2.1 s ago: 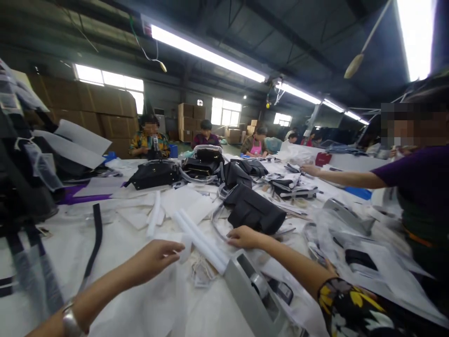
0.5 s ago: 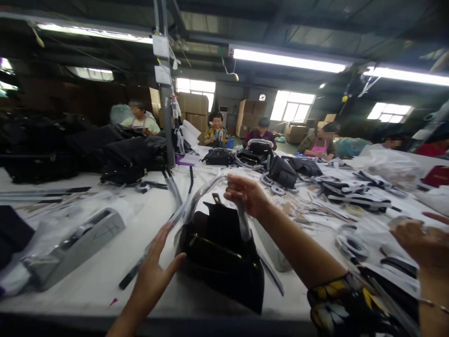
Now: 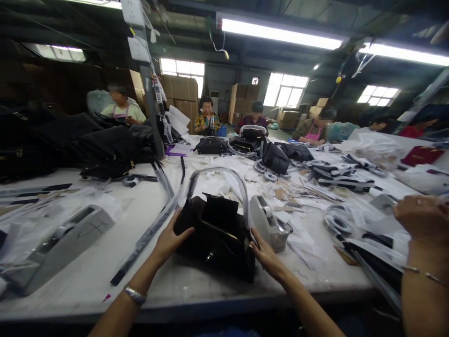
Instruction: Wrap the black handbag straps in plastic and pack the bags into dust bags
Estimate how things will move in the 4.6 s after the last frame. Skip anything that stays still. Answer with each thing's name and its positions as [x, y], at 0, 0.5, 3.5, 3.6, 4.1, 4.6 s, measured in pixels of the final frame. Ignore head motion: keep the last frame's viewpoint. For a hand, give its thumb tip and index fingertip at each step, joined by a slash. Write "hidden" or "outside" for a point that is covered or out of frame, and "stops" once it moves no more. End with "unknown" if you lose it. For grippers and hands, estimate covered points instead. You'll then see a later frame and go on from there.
black handbag with gold clasp: [216, 240] [215, 253] stops
thin white wrapping sheet: hidden hidden [229, 178] [218, 226] [211, 247] [215, 247]
left hand: [192, 227]/[181, 209] [172, 244]/[166, 229] unknown
right hand: [248, 240]/[246, 220] [253, 228]/[249, 225] [234, 206]/[230, 205] [234, 250]/[226, 247] [238, 283]/[213, 265] [238, 287]/[215, 268]

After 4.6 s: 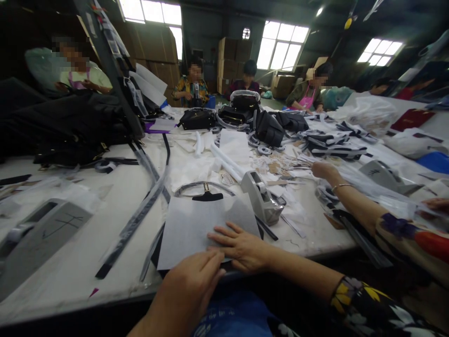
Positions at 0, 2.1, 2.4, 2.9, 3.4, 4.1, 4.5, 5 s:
thin white wrapping sheet: [207, 230] [201, 181] [200, 173] [200, 175] [204, 177] [205, 214] [199, 238] [197, 249]
right hand: [233, 264]/[209, 250] [226, 224]/[219, 217] [222, 215]/[219, 209] [225, 215]/[216, 208] [226, 217]/[213, 208] [219, 208]/[214, 198] [206, 197]/[202, 193] [223, 241]/[208, 237]

